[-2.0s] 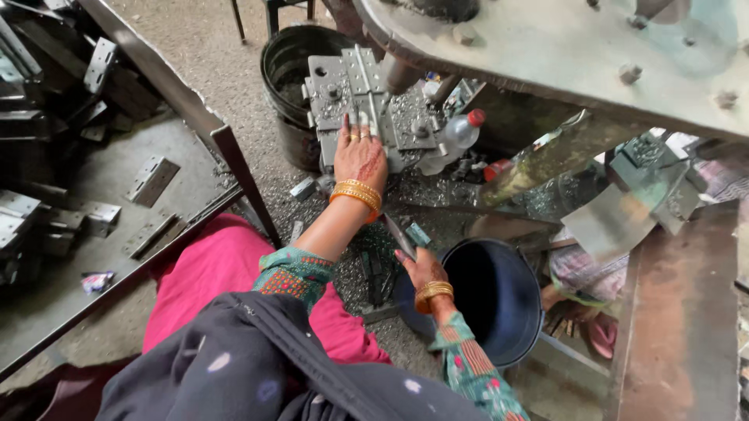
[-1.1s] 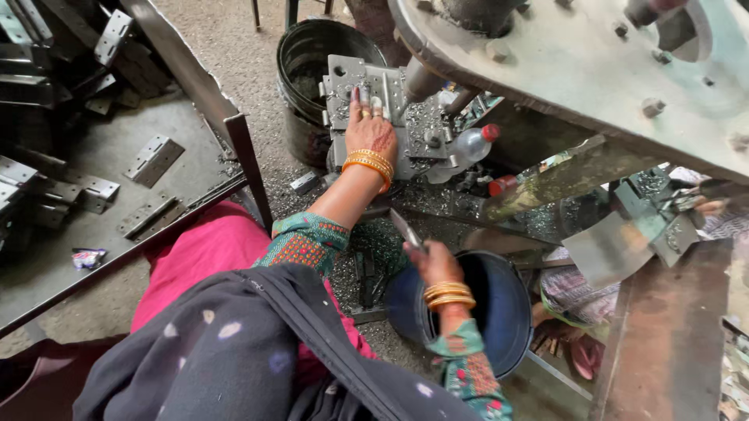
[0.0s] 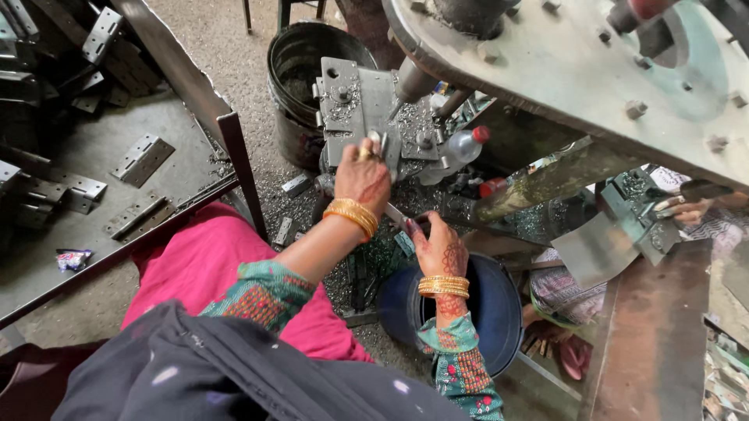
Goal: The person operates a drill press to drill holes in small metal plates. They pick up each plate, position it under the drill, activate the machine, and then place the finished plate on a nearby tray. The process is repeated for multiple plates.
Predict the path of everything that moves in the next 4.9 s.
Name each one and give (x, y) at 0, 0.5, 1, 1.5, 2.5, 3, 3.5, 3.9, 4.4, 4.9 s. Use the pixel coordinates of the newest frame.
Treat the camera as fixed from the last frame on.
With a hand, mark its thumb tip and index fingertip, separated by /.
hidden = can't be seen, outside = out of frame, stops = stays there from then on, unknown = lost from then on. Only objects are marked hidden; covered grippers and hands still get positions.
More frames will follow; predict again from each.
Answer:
drill press feed lever: (397, 216) (406, 222) (396, 223) (390, 242) (398, 228) (388, 221) (377, 213) (369, 207) (390, 216) (386, 241)
steel hinge plate: (382, 150) (382, 128) (380, 111) (376, 106) (342, 97) stops
steel hinge plate: (143, 160) (143, 160) (143, 160) (143, 160) (122, 167) (149, 172) (176, 176) (248, 154) (360, 142) (364, 129)
left hand: (377, 172)/(370, 174) (391, 153)/(379, 162) (383, 148)/(374, 154) (377, 140)/(369, 138) (130, 163)/(109, 162) (175, 178)/(163, 175) (189, 177)/(189, 173) (238, 157)/(237, 147) (374, 169)/(366, 154) (378, 159)/(367, 153)
right hand: (412, 222)/(421, 222) (412, 235)/(422, 224) (394, 245)/(405, 251) (393, 251)/(406, 261) (421, 213)/(433, 215) (348, 192)/(361, 193) (322, 176)/(336, 172) (366, 198)/(384, 188) (394, 225)/(406, 205) (384, 253)/(398, 263)

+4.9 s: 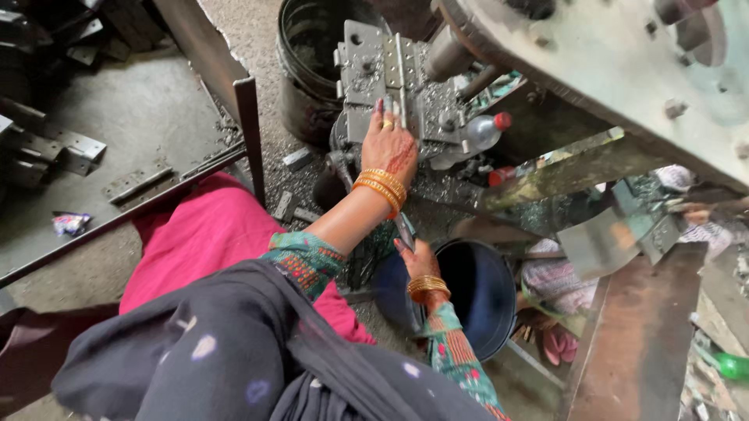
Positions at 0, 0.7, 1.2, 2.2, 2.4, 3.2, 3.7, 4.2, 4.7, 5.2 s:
drill press feed lever: (401, 228) (400, 229) (401, 224) (412, 209) (419, 212) (409, 217) (401, 217) (404, 229) (399, 222) (396, 227)
steel hinge plate: (399, 112) (400, 90) (399, 72) hidden hidden hidden hidden hidden hidden hidden
steel hinge plate: hidden hidden hidden (398, 120) (402, 115) (399, 95) (387, 83) (399, 76) stops
steel hinge plate: (137, 181) (137, 181) (137, 181) (137, 181) (137, 181) (137, 181) (137, 181) (137, 181) (128, 185) (386, 139)
left hand: (408, 145)/(396, 138) (405, 116)/(397, 98) (405, 108)/(397, 91) (409, 164)/(396, 170) (413, 149)/(400, 159) (399, 125)/(388, 133) (385, 117)/(378, 104) (211, 157)/(206, 147) (149, 201)/(124, 166) (378, 131)/(376, 114)
right hand: (400, 240)/(412, 251) (405, 238)/(417, 245) (394, 241)/(407, 250) (425, 218)/(432, 207) (429, 229)/(440, 213) (408, 236)/(420, 243) (403, 239)/(418, 246) (405, 239)/(417, 249) (396, 242)/(409, 251) (394, 246)/(406, 252)

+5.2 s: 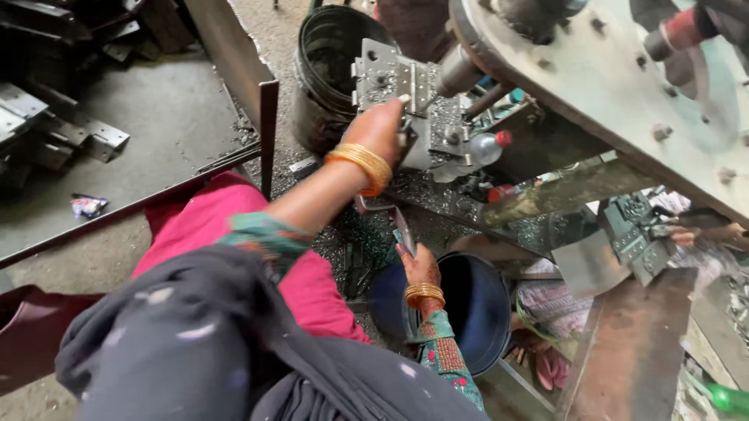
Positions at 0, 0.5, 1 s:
drill press feed lever: (403, 229) (424, 215) (412, 229)
steel hinge plate: (404, 138) (418, 127) (424, 118)
left hand: (396, 131)/(396, 115) (416, 154)/(408, 164) (411, 140)/(403, 145)
right hand: (398, 247)/(410, 255) (423, 228)/(440, 229) (405, 241)/(416, 252)

